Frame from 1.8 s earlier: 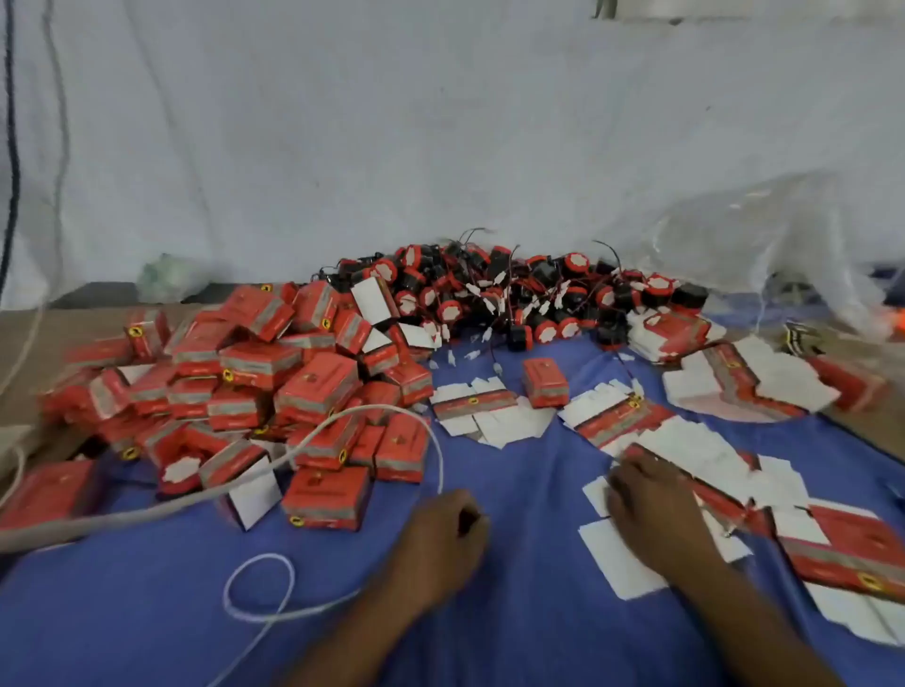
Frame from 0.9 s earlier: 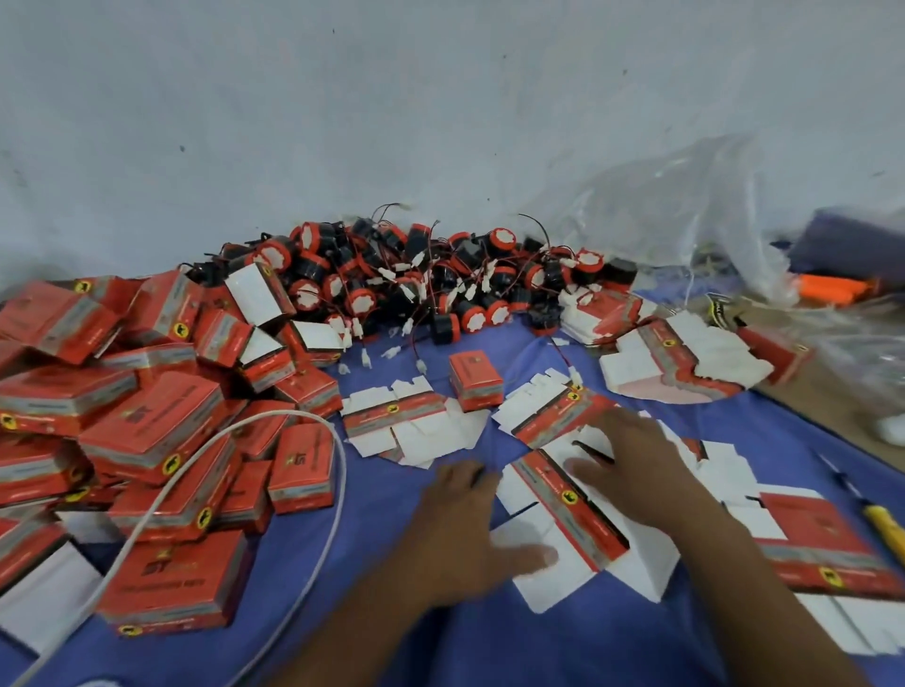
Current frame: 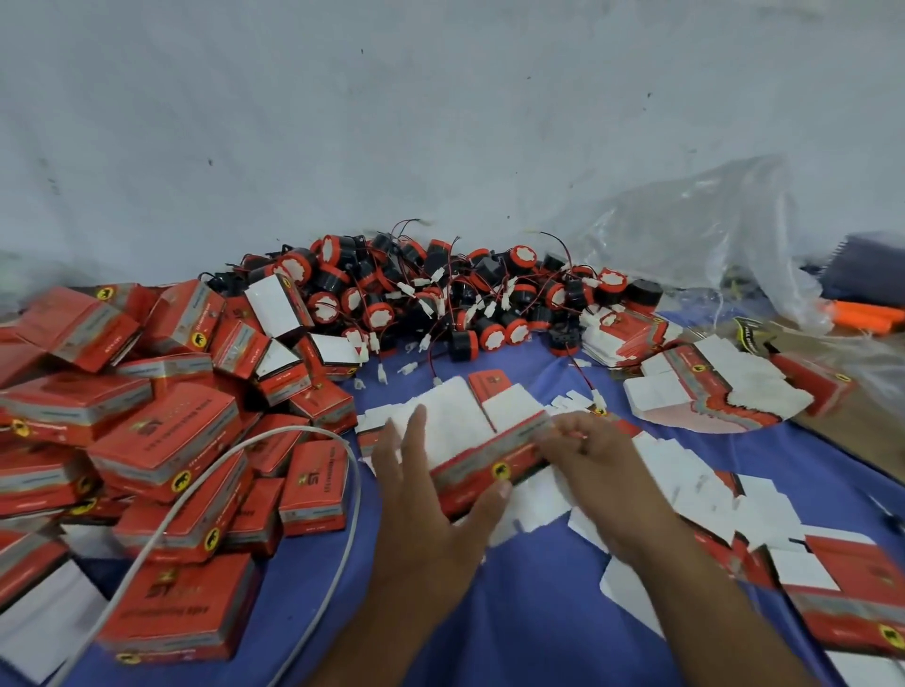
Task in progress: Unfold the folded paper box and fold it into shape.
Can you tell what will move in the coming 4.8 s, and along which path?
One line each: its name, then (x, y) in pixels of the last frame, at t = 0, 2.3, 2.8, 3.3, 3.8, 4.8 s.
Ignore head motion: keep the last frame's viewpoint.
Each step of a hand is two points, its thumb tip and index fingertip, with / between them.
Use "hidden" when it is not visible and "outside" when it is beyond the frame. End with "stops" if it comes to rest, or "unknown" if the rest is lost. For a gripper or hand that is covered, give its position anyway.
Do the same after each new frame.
red and white paper box: (485, 465) (446, 461) (464, 433) (449, 441) (464, 434) (461, 457)
left hand: (509, 477)/(432, 399) (470, 476)/(429, 389) (408, 399)/(435, 392) (409, 416)/(442, 412) (408, 415)/(446, 423) (445, 443)/(443, 399)
right hand: (535, 428)/(531, 446) (448, 514)/(452, 423) (487, 413)/(465, 417) (473, 421)/(452, 390) (505, 401)/(453, 416) (457, 446)/(446, 410)

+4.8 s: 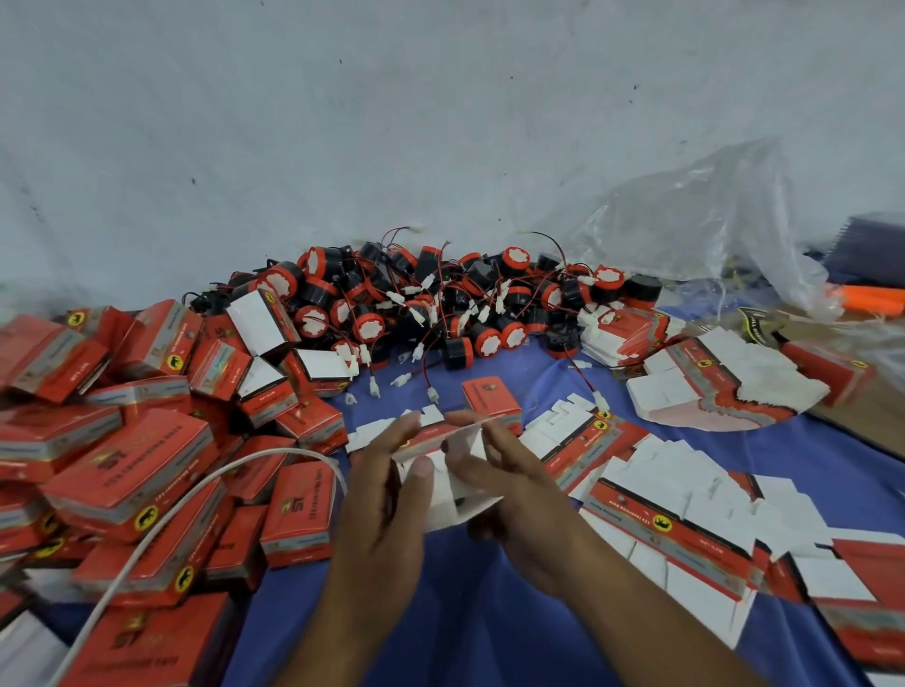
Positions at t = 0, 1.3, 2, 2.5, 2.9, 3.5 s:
red and white paper box: (445, 475) (462, 493) (451, 514) (446, 502) (444, 506) (450, 498)
left hand: (430, 460)/(428, 411) (503, 527)/(456, 428) (468, 510)/(456, 457) (480, 524)/(450, 440) (480, 529)/(450, 445) (478, 518)/(436, 434)
right hand: (446, 462)/(433, 422) (453, 451)/(430, 434) (443, 443)/(412, 441) (433, 486)/(424, 432) (436, 464)/(429, 417) (452, 465)/(431, 445)

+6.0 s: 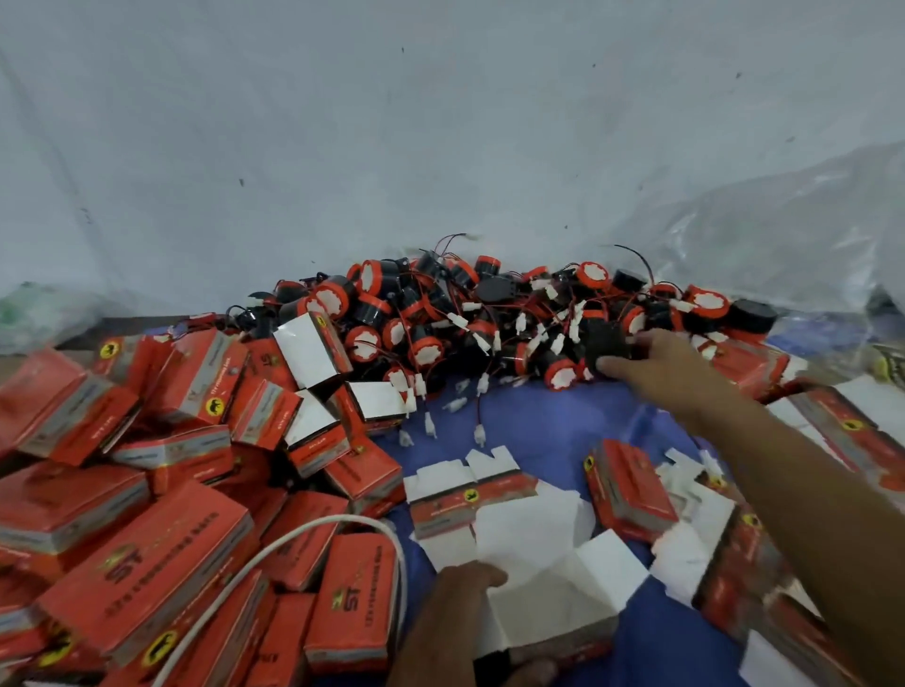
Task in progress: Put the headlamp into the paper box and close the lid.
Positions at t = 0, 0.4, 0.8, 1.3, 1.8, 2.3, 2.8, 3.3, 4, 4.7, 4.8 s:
red and white paper box: hidden hidden hidden (563, 683) outside outside outside (574, 684) outside (609, 685) outside
red and black wired headlamp: (605, 346) (540, 477) (352, 119) (549, 531) (578, 543) (548, 561) (539, 585) (536, 582) hidden hidden hidden
small closed red box: (631, 489) (572, 466) (234, 270) (154, 335) stops
right hand: (596, 363)/(616, 361) (547, 491)/(569, 492) (335, 141)/(359, 147) (542, 577)/(529, 517) (544, 564)/(571, 541) (518, 596)/(545, 563) (514, 583)/(570, 593) (536, 567)/(503, 532) (551, 602)/(551, 637) (544, 578)/(534, 544) (547, 608)/(532, 558)

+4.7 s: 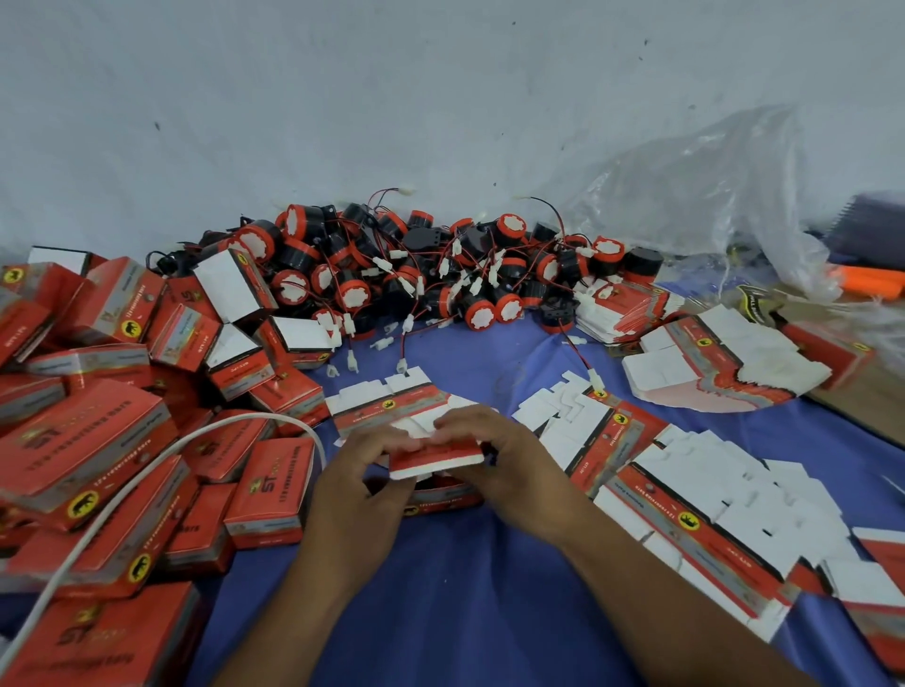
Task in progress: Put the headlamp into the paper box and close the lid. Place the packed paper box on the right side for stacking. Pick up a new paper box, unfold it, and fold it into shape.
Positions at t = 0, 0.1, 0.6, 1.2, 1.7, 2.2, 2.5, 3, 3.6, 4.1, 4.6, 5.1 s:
red and white paper box: (436, 470) (432, 472) (430, 487) (437, 468) (566, 374) outside outside stops
red and white paper box: (697, 530) (697, 530) (697, 530) (697, 530) (697, 530) (697, 530) (686, 523) (434, 436) (445, 463) (444, 464) (418, 426) (447, 414)
left hand: (409, 466)/(419, 430) (405, 471)/(424, 438) (415, 469)/(427, 436) (417, 494)/(418, 441) (420, 487)/(403, 418) (429, 500)/(435, 469) (433, 503)/(438, 470) (388, 440)/(372, 409) (464, 489)/(430, 402) (457, 510)/(419, 393) (426, 435)/(405, 454) (443, 466)/(384, 373)
right hand: (438, 460)/(430, 433) (436, 477)/(424, 438) (438, 457)/(420, 428) (438, 479)/(417, 438) (552, 384)/(549, 350) (790, 422)/(809, 402) (615, 496)/(610, 432) (479, 405)/(481, 408) (463, 411)/(427, 410) (459, 481)/(430, 390) (459, 447)/(451, 378) (455, 425)/(455, 384)

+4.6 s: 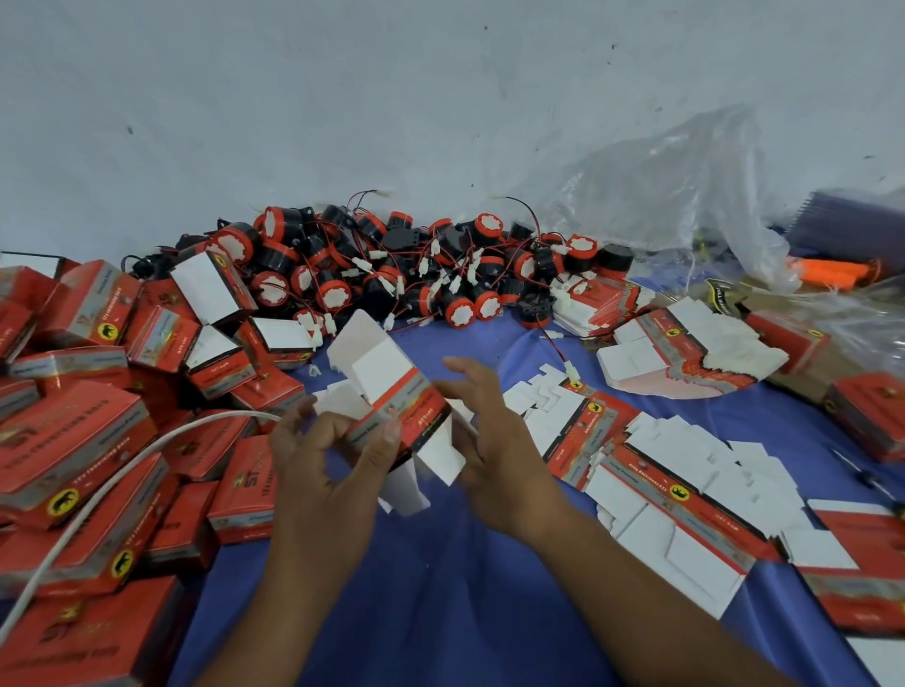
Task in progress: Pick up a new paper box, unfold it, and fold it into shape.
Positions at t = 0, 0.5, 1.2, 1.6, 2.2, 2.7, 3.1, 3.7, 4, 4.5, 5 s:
red and white paper box: (396, 415) (424, 402) (428, 443) (403, 450) (430, 438) (397, 458) (407, 444) (402, 457) (409, 457) stops
left hand: (404, 424)/(385, 443) (420, 452)/(362, 365) (432, 497)/(418, 393) (351, 444)/(379, 388) (406, 424)/(412, 387) (377, 437)/(375, 392) (458, 476)/(398, 395) (444, 490)/(381, 386) (445, 488)/(382, 399) (454, 487)/(379, 393) (447, 488)/(378, 392)
right hand: (438, 436)/(428, 369) (433, 414)/(433, 375) (441, 417)/(420, 364) (434, 405)/(406, 397) (442, 417)/(429, 397) (412, 423)/(400, 405) (418, 413)/(419, 406) (407, 448)/(383, 404) (419, 440)/(389, 392) (420, 419)/(396, 389) (421, 419)/(397, 385)

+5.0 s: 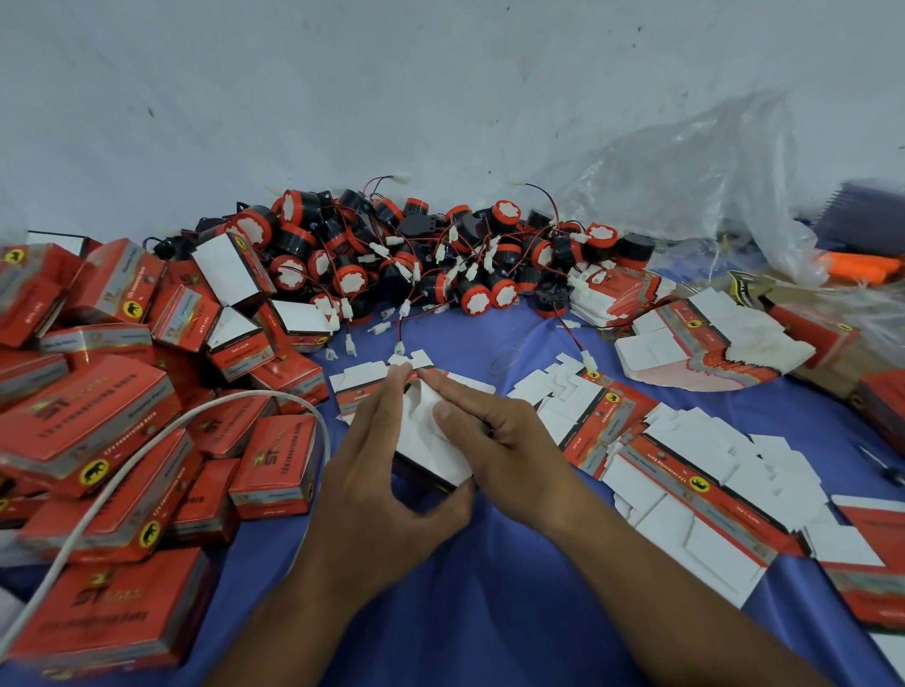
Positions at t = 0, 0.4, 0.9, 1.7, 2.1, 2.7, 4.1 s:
red and white paper box: (430, 439) (429, 441) (428, 442) (429, 435) (424, 445) (419, 450) (408, 428)
left hand: (467, 470)/(398, 374) (466, 475)/(407, 373) (466, 477)/(401, 373) (463, 458)/(402, 367) (406, 417)/(410, 398) (399, 430)/(397, 406) (373, 407)/(380, 394)
right hand: (440, 402)/(417, 368) (439, 401)/(413, 365) (436, 410)/(407, 375) (444, 400)/(412, 380) (441, 409)/(419, 383) (436, 413)/(414, 386) (437, 410)/(450, 419)

